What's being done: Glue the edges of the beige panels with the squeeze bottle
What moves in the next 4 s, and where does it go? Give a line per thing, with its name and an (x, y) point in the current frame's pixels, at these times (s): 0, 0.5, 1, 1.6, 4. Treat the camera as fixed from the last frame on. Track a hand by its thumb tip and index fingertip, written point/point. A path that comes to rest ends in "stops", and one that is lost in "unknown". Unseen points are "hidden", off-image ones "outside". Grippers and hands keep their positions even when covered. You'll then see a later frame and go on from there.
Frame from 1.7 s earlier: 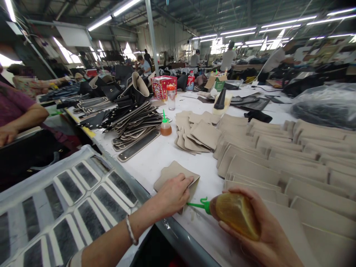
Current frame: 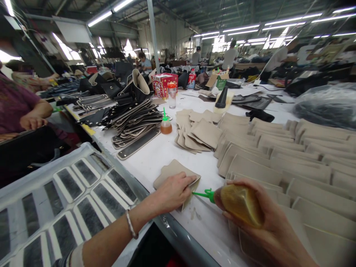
amber glue squeeze bottle with green nozzle: (238, 205) (233, 218) (237, 204) (239, 196) hidden
right hand: (226, 207)/(231, 186) (222, 219)/(228, 194) (225, 209)/(230, 186) (230, 196)/(234, 178) unknown

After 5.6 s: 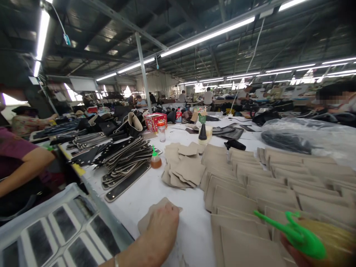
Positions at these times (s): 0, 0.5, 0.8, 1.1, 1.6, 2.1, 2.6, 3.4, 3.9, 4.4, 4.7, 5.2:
amber glue squeeze bottle with green nozzle: hidden hidden hidden (274, 244) (227, 228) (214, 220) (216, 226) (218, 233) (218, 242) (218, 247) (218, 245) (221, 227)
beige panel: (159, 219) (163, 228) (160, 225) (161, 226) (166, 223) (166, 223) (167, 223) stops
left hand: (169, 217)/(176, 216) (169, 251)/(172, 236) (171, 240)/(174, 234) (171, 225)/(175, 230) (178, 223)/(189, 219) (178, 225)/(189, 220) (179, 226)/(188, 224) (179, 226)/(189, 220) stops

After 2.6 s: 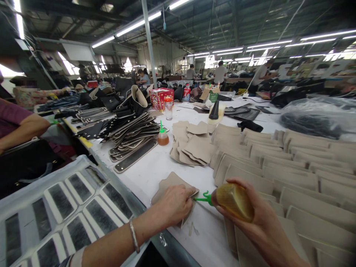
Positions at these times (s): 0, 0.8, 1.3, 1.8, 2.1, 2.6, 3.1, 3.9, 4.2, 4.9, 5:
amber glue squeeze bottle with green nozzle: (233, 202) (234, 209) (235, 217) (235, 221) (235, 220) (238, 203) (238, 199) (236, 214) (238, 206) (237, 221) (238, 209)
right hand: (220, 200)/(227, 182) (223, 209)/(227, 188) (224, 221)/(226, 196) (223, 224)/(227, 200) (223, 223)/(227, 198) (227, 206)/(234, 187) (228, 204)/(234, 185) (226, 217)/(229, 194) (227, 210)/(233, 189) (226, 220)/(230, 197) (227, 211)/(233, 191)

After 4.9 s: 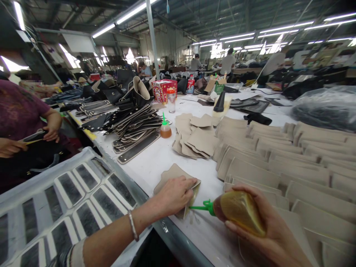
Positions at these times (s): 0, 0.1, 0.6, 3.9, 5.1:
amber glue squeeze bottle with green nozzle: (239, 212) (241, 201) (237, 207) hidden hidden
beige panel: (203, 141) (203, 141) (203, 141) (249, 206) (196, 213)
left hand: (190, 189)/(199, 183) (190, 189)/(199, 183) (190, 189)/(199, 182) (201, 192)/(207, 195) (207, 228)/(202, 207)
right hand: (228, 210)/(233, 189) (229, 202)/(237, 183) (224, 210)/(232, 189) unknown

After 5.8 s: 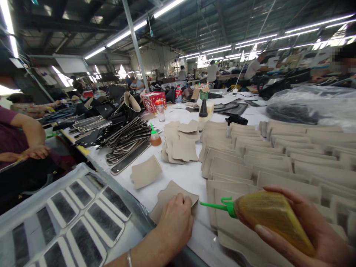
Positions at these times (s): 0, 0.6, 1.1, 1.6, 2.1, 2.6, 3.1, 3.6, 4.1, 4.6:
amber glue squeeze bottle with green nozzle: hidden (235, 202) (224, 199) (226, 196) (227, 200) (229, 208) (224, 220) (227, 216) (226, 213) (230, 199)
beige panel: (174, 202) (172, 194) stops
left hand: (185, 216)/(190, 207) (186, 197)/(196, 190) (188, 196)/(197, 193) (187, 197)/(196, 194) (185, 199)/(197, 192) (184, 198)/(194, 191) stops

